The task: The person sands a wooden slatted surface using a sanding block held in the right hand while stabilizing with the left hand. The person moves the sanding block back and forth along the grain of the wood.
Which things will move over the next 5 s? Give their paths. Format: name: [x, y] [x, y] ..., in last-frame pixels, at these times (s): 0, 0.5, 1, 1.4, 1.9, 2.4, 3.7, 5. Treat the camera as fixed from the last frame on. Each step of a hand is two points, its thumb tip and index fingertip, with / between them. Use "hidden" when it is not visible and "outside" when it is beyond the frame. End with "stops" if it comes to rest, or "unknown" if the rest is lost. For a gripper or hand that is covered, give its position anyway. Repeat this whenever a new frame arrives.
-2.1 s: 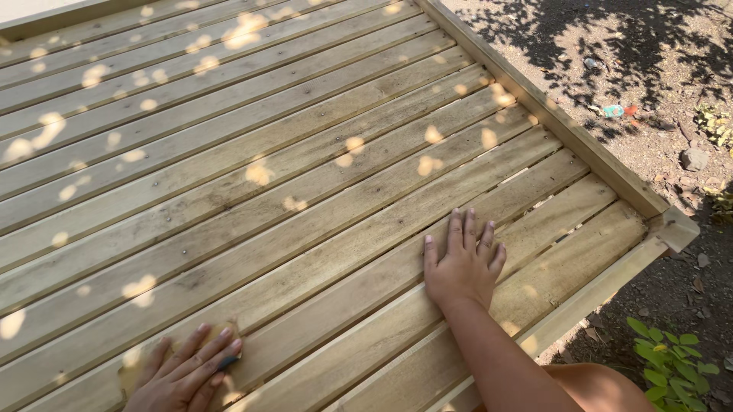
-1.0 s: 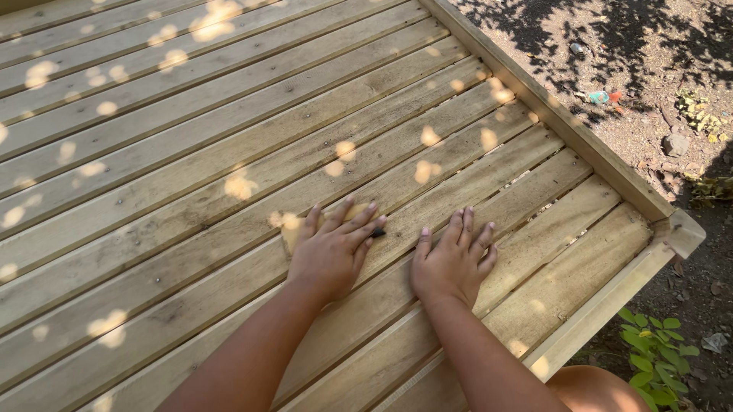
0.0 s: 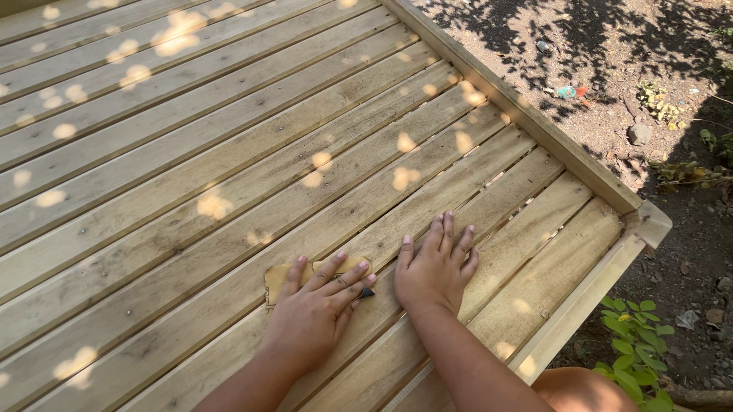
folded tan and black sandpaper: [317, 280] [344, 249] [351, 225] [347, 225] [347, 232] [344, 228] outside [175, 346]
left hand: [357, 305]/[376, 276] [386, 267]/[399, 239] [390, 241]/[401, 217] [388, 238]/[397, 218] [392, 241]/[401, 216] [384, 240]/[392, 218] outside/[153, 407] [233, 351]/[222, 348]
right hand: [408, 238]/[442, 214] [424, 234]/[453, 211] [427, 232]/[456, 209] [428, 232]/[457, 208] [426, 234]/[455, 210] [424, 236]/[453, 210] [395, 251]/[430, 222] [391, 254]/[431, 229]

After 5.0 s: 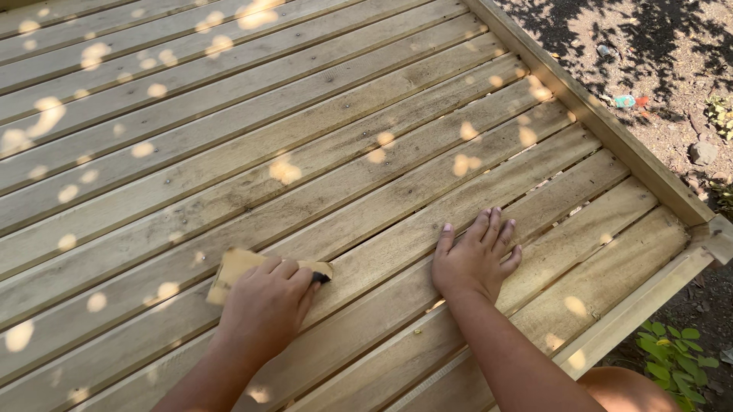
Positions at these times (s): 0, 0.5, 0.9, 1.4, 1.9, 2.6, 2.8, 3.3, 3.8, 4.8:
folded tan and black sandpaper: [266, 278] [286, 311] [287, 307] [277, 266] [265, 250] [268, 233] [251, 357] [258, 311] [273, 223] [269, 359]
left hand: [313, 290]/[301, 288] [343, 309]/[319, 324] [330, 275]/[318, 297] [316, 227]/[308, 252] [301, 208]/[295, 238] [301, 189]/[295, 221] [303, 314]/[294, 333] [303, 273]/[292, 299] [310, 174]/[301, 204] [333, 324]/[316, 345]
right hand: [451, 228]/[489, 211] [457, 224]/[496, 207] [454, 228]/[494, 210] [452, 229]/[493, 211] [454, 227]/[497, 207] [457, 222]/[500, 203] stops

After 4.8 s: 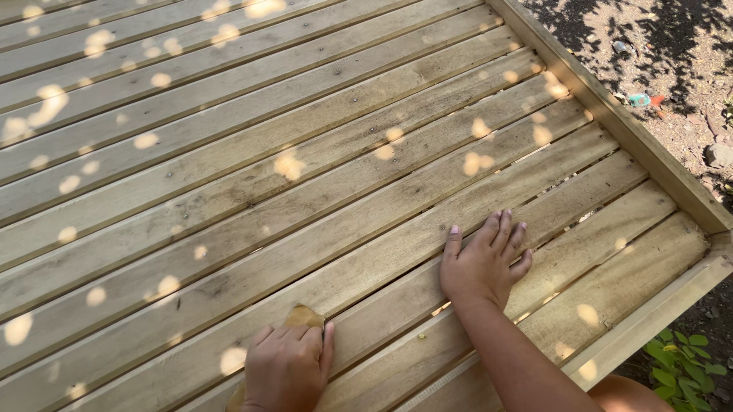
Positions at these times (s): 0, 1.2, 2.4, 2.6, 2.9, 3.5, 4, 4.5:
folded tan and black sandpaper: [278, 355] [344, 235] [392, 202] [385, 247] [375, 283] [366, 318] [390, 255] [343, 396]
left hand: [336, 324]/[320, 343] [391, 206]/[375, 229] [432, 165]/[415, 186] [434, 216]/[416, 238] [424, 259]/[404, 282] [421, 303]/[401, 319] [442, 236]/[422, 249] outside
right hand: [459, 230]/[501, 213] [461, 236]/[505, 219] [459, 238]/[503, 221] [463, 240]/[506, 224] [455, 242]/[497, 227] [457, 247]/[501, 230] [467, 246]/[509, 226] [372, 382]/[358, 335]

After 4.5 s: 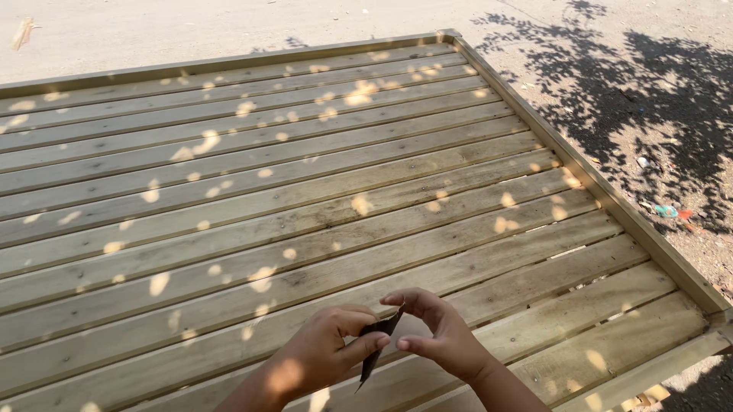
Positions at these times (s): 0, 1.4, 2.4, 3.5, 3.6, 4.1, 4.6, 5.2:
folded tan and black sandpaper: [379, 335] [316, 279] [294, 229] [278, 261] [280, 263] [332, 247] [418, 230] [417, 231]
left hand: [382, 340]/[372, 348] [238, 246]/[226, 227] [226, 236]/[215, 217] [218, 249]/[208, 227] [217, 254]/[207, 232] [215, 263]/[203, 238] [214, 271]/[202, 244] [213, 271]/[201, 244]
right hand: [399, 334]/[392, 307] [295, 301]/[272, 272] [273, 239]/[252, 218] [253, 273]/[243, 257] [257, 270]/[243, 256] [301, 253]/[296, 244] [387, 230]/[386, 221] [385, 228]/[385, 220]

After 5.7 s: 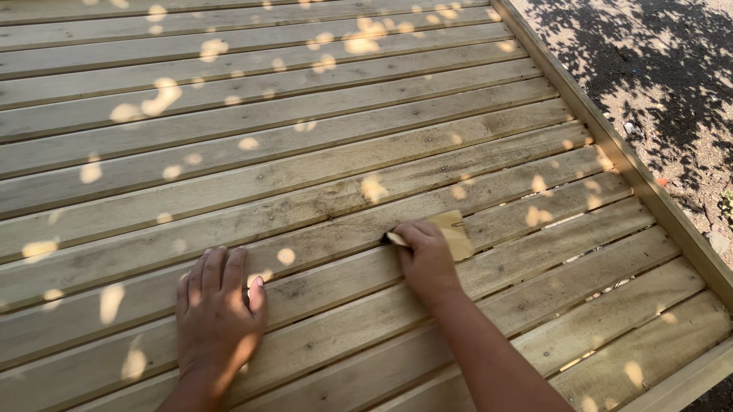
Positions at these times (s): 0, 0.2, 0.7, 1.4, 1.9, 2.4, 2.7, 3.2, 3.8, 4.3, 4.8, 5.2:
folded tan and black sandpaper: [435, 237] [462, 234] [454, 232] [458, 252] [438, 267] [398, 283] [424, 273] [466, 260] [479, 258] [435, 277] [346, 327] [420, 303]
left hand: [257, 282]/[238, 248] [256, 282]/[237, 248] [282, 251]/[265, 211] [270, 270]/[261, 232] [270, 265]/[259, 230] [270, 263]/[259, 228] [264, 262]/[254, 229] [263, 261]/[255, 229] [263, 260]/[255, 231] [260, 265]/[254, 236] stops
right hand: [397, 241]/[393, 232] [425, 222]/[424, 216] [418, 225]/[417, 217] [417, 246]/[417, 238] [401, 254]/[401, 246] [366, 286]/[363, 274] [391, 267]/[387, 254] [429, 245]/[431, 239] [445, 238]/[448, 232] [402, 270]/[404, 262] [317, 349]/[314, 335] [385, 308]/[385, 295]

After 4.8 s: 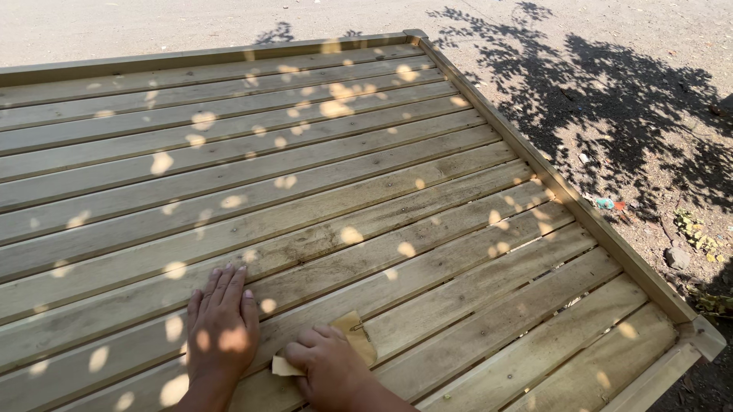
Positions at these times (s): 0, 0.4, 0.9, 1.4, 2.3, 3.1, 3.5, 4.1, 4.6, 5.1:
folded tan and black sandpaper: [330, 347] [397, 317] [448, 307] [413, 315] [352, 341] [354, 335] [362, 332] [368, 328] [428, 289] [442, 287]
right hand: [303, 370]/[300, 358] [365, 325]/[364, 313] [413, 298]/[415, 291] [380, 318]/[382, 308] [321, 362]/[317, 348] [325, 353]/[323, 342] [334, 346]/[330, 332] [339, 339]/[337, 328] [409, 300]/[406, 285] [426, 295]/[424, 285]

